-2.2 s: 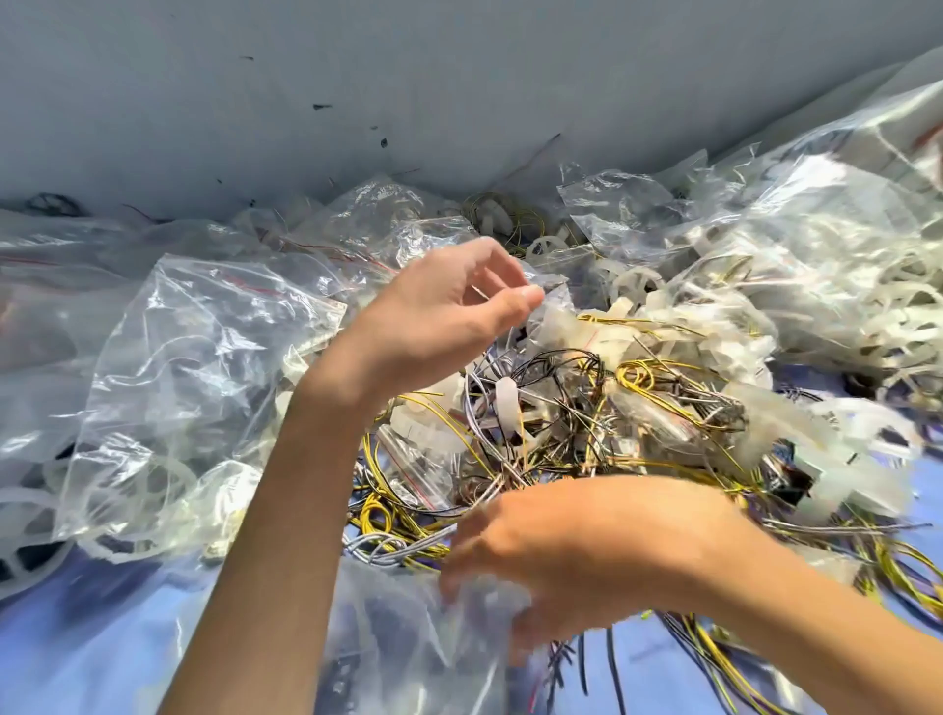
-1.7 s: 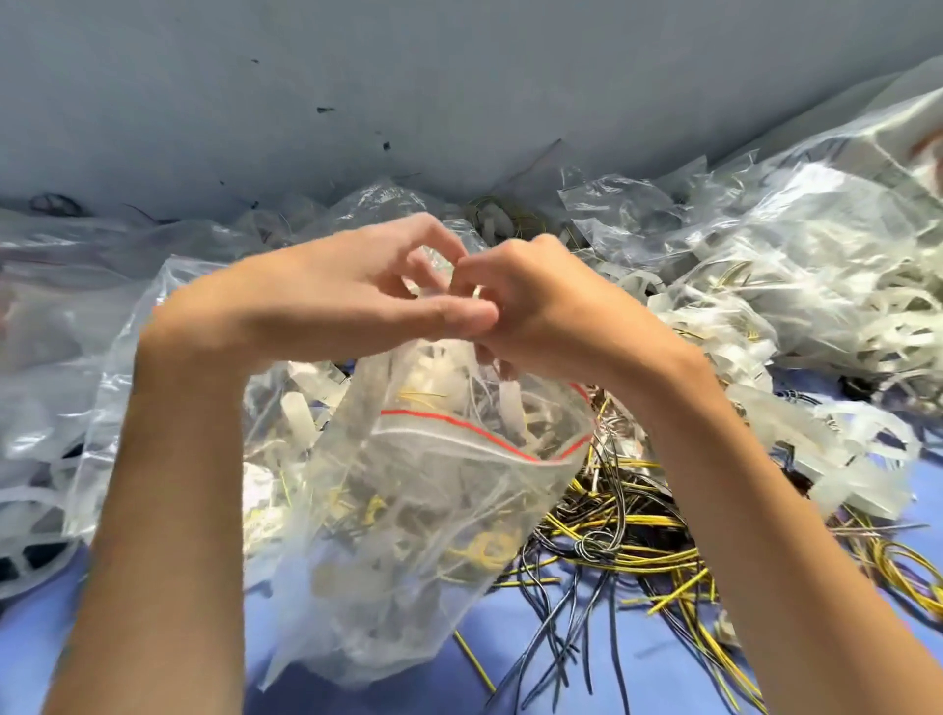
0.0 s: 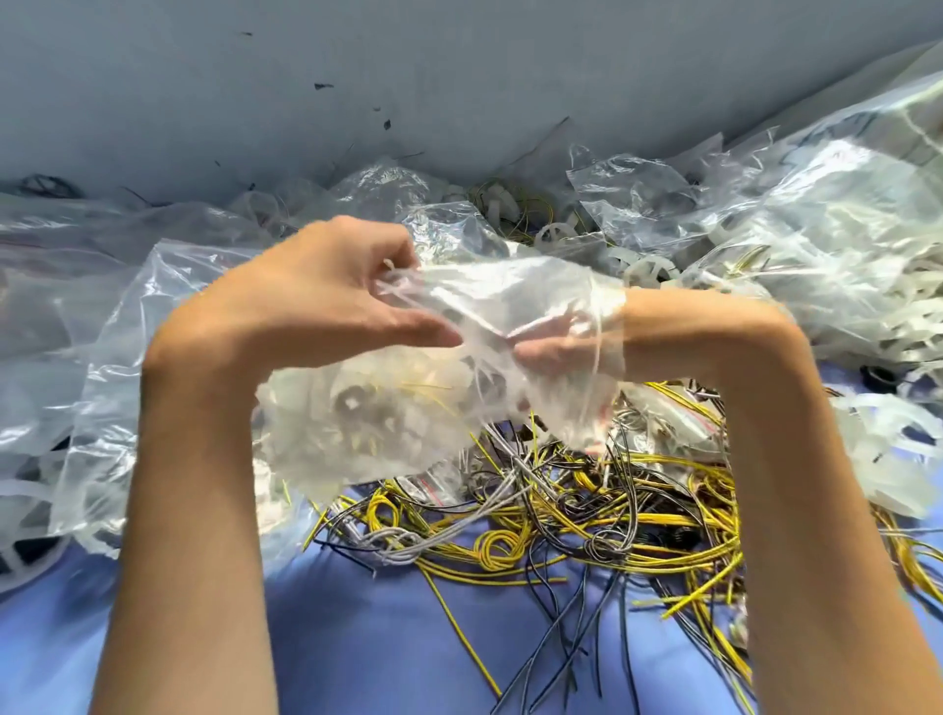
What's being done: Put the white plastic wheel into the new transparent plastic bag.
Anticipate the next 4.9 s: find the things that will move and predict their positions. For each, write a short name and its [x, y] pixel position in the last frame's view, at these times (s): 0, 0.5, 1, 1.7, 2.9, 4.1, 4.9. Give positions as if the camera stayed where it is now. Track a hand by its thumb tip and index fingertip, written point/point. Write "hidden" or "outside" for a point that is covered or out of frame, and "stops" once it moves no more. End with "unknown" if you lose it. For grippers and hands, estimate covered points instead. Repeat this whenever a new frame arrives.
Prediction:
transparent zip bag with red seal: [442, 369] [461, 364] [462, 376] [441, 323] [251, 379] [437, 370] [421, 356]
white plastic wheel: hidden hidden hidden hidden [482, 365] [476, 348] [406, 387]
left hand: [476, 334]/[426, 303] [500, 215]/[432, 271] [475, 270]/[416, 303] [317, 341]/[378, 313] [421, 360]/[458, 340] [462, 268]/[482, 266] [434, 228]/[454, 183]

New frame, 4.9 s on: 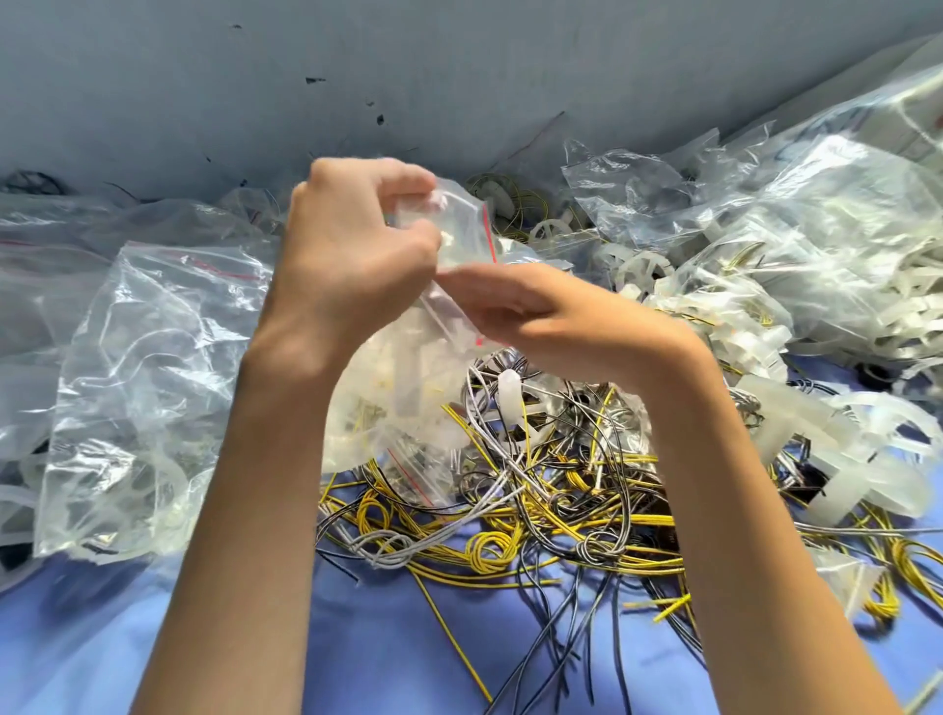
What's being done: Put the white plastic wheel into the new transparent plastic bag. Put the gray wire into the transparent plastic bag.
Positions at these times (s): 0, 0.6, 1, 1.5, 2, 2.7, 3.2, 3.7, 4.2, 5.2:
transparent zip bag with red seal: [410, 354] [378, 349] [371, 368] [386, 370] [390, 374] [413, 374] [390, 354] [382, 338] [384, 349] [412, 378]
white plastic wheel: [395, 386] [349, 389] [339, 402] [335, 416] [337, 411] [355, 420] [342, 421] [329, 415] [337, 419] hidden
white spoked plastic wheel: hidden [446, 387] [447, 381] [542, 199] [467, 303] [427, 381] [396, 388] [384, 383] [386, 390] [401, 404]
gray wire: [483, 410] [483, 410] [483, 410] [483, 410] [483, 410] [483, 410] [483, 410] [483, 410] [475, 416] [484, 274]
left hand: [421, 223]/[443, 176] [361, 268]/[386, 226] [351, 291]/[403, 247] [403, 315]/[436, 258] [438, 286]/[471, 206] [458, 283]/[513, 227] [339, 222]/[413, 175] [305, 223]/[373, 181] [346, 226]/[400, 204] [512, 271]/[485, 298]
right hand: [475, 315]/[423, 289] [428, 367]/[418, 308] [447, 360]/[464, 343] [567, 167]/[553, 179] [490, 264]/[475, 291] [455, 375]/[418, 330] [469, 311]/[455, 339] [504, 418]/[492, 362] [475, 391]/[457, 374] [501, 233]/[494, 216]

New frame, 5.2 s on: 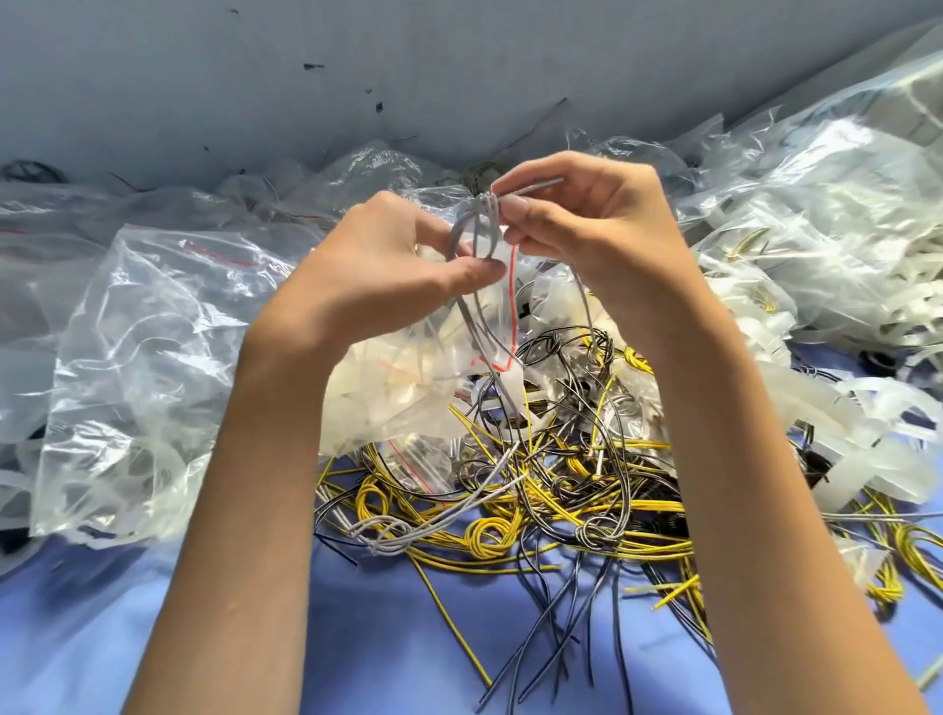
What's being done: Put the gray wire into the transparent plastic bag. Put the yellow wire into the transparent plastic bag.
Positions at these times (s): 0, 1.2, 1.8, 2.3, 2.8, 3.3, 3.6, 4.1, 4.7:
transparent zip bag with red seal: [410, 361] [407, 364] [399, 354] [415, 367] [413, 359] [407, 357] [386, 349] [382, 340] [338, 328]
white spoked plastic wheel: [398, 386] [393, 389] [381, 386] [401, 390] [384, 397] [374, 403] [370, 398] [366, 396] [326, 384]
gray wire: [479, 239] [471, 237] [432, 244] [453, 314] [373, 375] [349, 403] [337, 403] [335, 400] [296, 411]
yellow wire: [471, 431] [471, 431] [471, 431] [471, 431] [471, 431] [471, 431] [471, 431] [452, 416] [448, 286]
left hand: [511, 252]/[483, 280] [481, 248]/[462, 267] [415, 236]/[452, 250] [475, 240]/[518, 241] [459, 228]/[508, 227] [447, 229]/[494, 228] [407, 219]/[413, 190] [387, 229]/[387, 188] [294, 204]/[312, 162]
right hand: [500, 213]/[492, 194] [507, 215]/[502, 258] [439, 245]/[409, 261] [460, 311]/[457, 341] [423, 376]/[408, 361] [440, 369]/[395, 356] [437, 273]/[450, 302] [449, 442]/[494, 429] [555, 217]/[574, 267]

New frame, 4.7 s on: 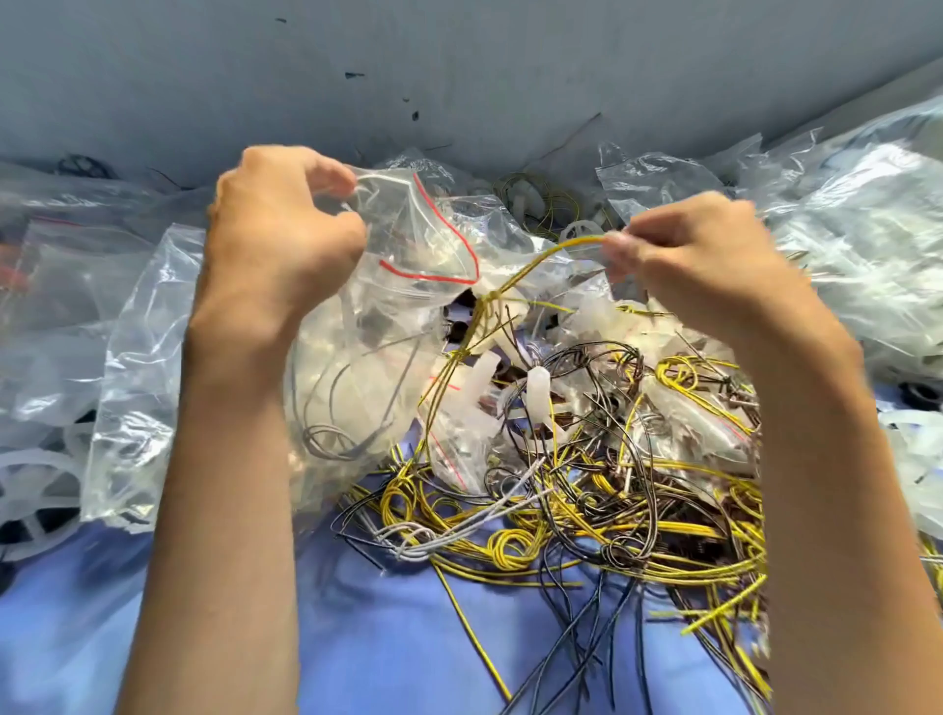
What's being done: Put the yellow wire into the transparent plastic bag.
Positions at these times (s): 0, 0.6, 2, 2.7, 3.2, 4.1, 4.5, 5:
transparent zip bag with red seal: [376, 332] [442, 398] [407, 382] [407, 380] [426, 375] [434, 395] stops
white spoked plastic wheel: [361, 386] [432, 425] [385, 418] [374, 416] [402, 418] [405, 427] [408, 431] [405, 436]
gray wire: [342, 413] hidden [363, 418] [348, 424] [378, 426] [386, 434] stops
yellow wire: [494, 298] [554, 264] [548, 219] [556, 209] [510, 297] [490, 337] [468, 338] [466, 368]
left hand: [343, 210]/[362, 170] [579, 343]/[555, 310] [523, 221]/[514, 271] [465, 269]/[476, 254] [489, 244]/[512, 218] [499, 325]/[508, 274] [441, 315]/[467, 303] [463, 333]/[478, 312]
right hand: [597, 233]/[613, 283] [660, 155]/[644, 201] [576, 191]/[564, 246] [563, 176]/[538, 202] [488, 237]/[497, 284] [482, 360]/[488, 352] [508, 328]/[476, 305] [515, 336]/[487, 317]

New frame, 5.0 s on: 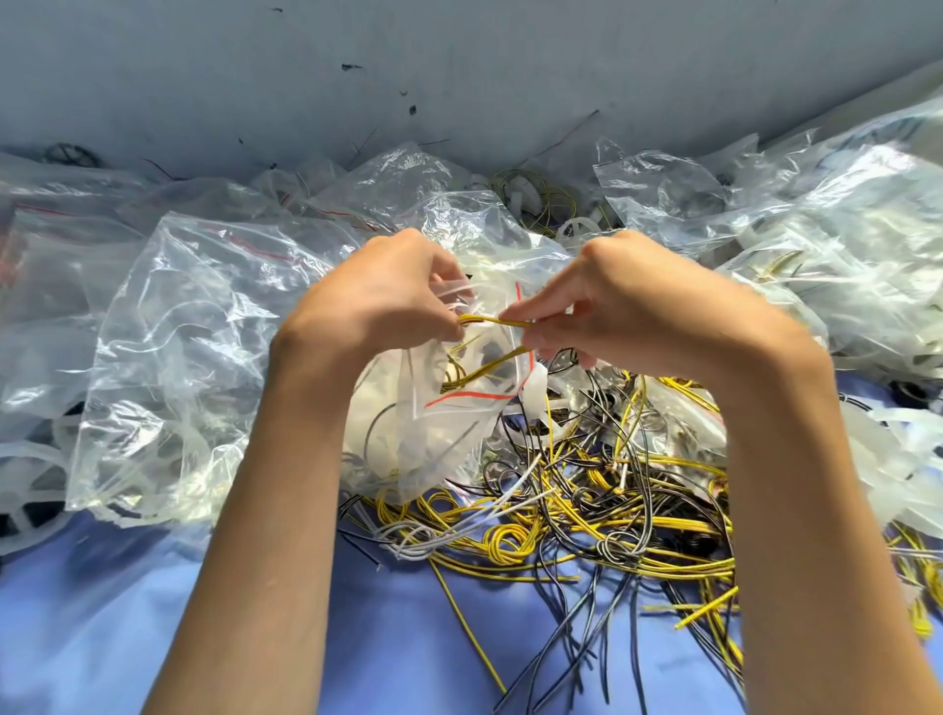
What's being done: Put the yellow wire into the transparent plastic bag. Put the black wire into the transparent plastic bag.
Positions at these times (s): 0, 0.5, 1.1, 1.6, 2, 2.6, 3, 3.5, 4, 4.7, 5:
transparent zip bag with red seal: [427, 391] [433, 365] [423, 365] [418, 358] [416, 356] [420, 353] [432, 362] [426, 359] [416, 358] [403, 356] [406, 356]
white spoked plastic wheel: [401, 431] [411, 409] [403, 412] [393, 410] [389, 410] [383, 412] [406, 414] [404, 413] [392, 417] [384, 415] [383, 415]
gray wire: [377, 435] [381, 416] [389, 438] [374, 432] [371, 429] [368, 426] [379, 428] [375, 428] [366, 427] [357, 424] [356, 425]
yellow wire: [464, 361] [397, 342] [378, 416] [366, 439] [371, 444] [375, 441] [394, 443] [388, 447] [374, 446] [369, 448] [361, 444]
black wire: hidden hidden hidden hidden hidden [521, 434] [521, 434] [521, 434] [521, 434] [501, 446] [568, 297]
left hand: [460, 327]/[476, 306] [490, 225]/[493, 233] [500, 229]/[503, 229] [481, 221]/[481, 230] [474, 223]/[478, 230] [457, 214]/[460, 223] [481, 220]/[490, 230] [483, 219]/[505, 216] [436, 220]/[438, 216] [419, 221]/[422, 218] [401, 226]/[406, 218]
right hand: [513, 331]/[485, 311] [472, 294]/[453, 307] [441, 371]/[424, 374] [494, 365]/[466, 348] [463, 372]/[432, 376] [554, 325]/[553, 328] [464, 299]/[474, 272] [450, 348]/[441, 333] [559, 283]/[559, 311] [489, 452]/[476, 441] [580, 268]/[560, 282]

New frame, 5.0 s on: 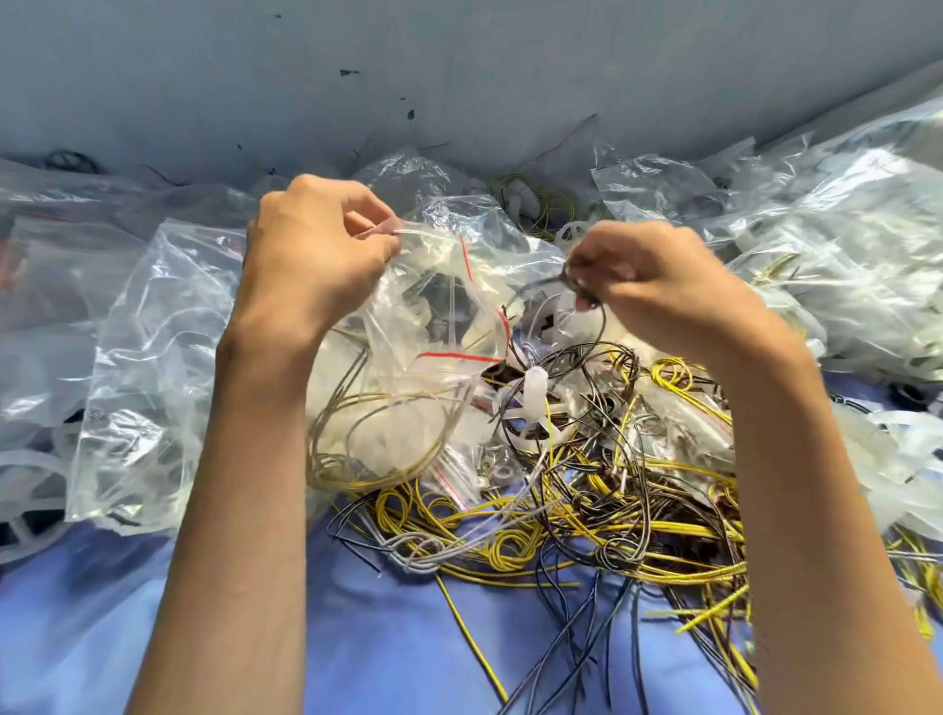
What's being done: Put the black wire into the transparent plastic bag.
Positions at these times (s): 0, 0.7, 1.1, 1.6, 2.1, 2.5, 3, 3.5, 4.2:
transparent zip bag with red seal: [405, 361] [442, 382] [432, 375] [416, 381] [436, 371] [436, 374] [427, 373] [429, 376] [422, 369]
white spoked plastic wheel: [383, 420] [413, 426] [403, 427] [389, 424] [404, 422] [406, 425] [397, 427] stops
gray wire: [357, 431] [379, 433] stops
yellow wire: [361, 450] [394, 458] [385, 459] [369, 453] [382, 454] [387, 454] [376, 455] [378, 454] [370, 449]
black wire: [567, 302] [548, 284] [537, 269] [519, 275] [529, 228] [506, 235] [517, 329] [439, 349] [415, 395]
left hand: [400, 232]/[405, 224] [534, 298]/[572, 257] [487, 293]/[511, 281] [484, 263]/[481, 253] [518, 261]/[528, 261] [544, 257]/[533, 253] [469, 269]/[465, 254] [502, 257]/[486, 270] [501, 245]/[487, 258]
right hand: [579, 273]/[559, 287] [547, 256]/[527, 292] [588, 261]/[566, 248] [565, 318]/[557, 308] [533, 258]/[523, 242] [507, 259]/[512, 242] [521, 326]/[521, 329] [474, 315]/[496, 353] [472, 370]/[447, 392]

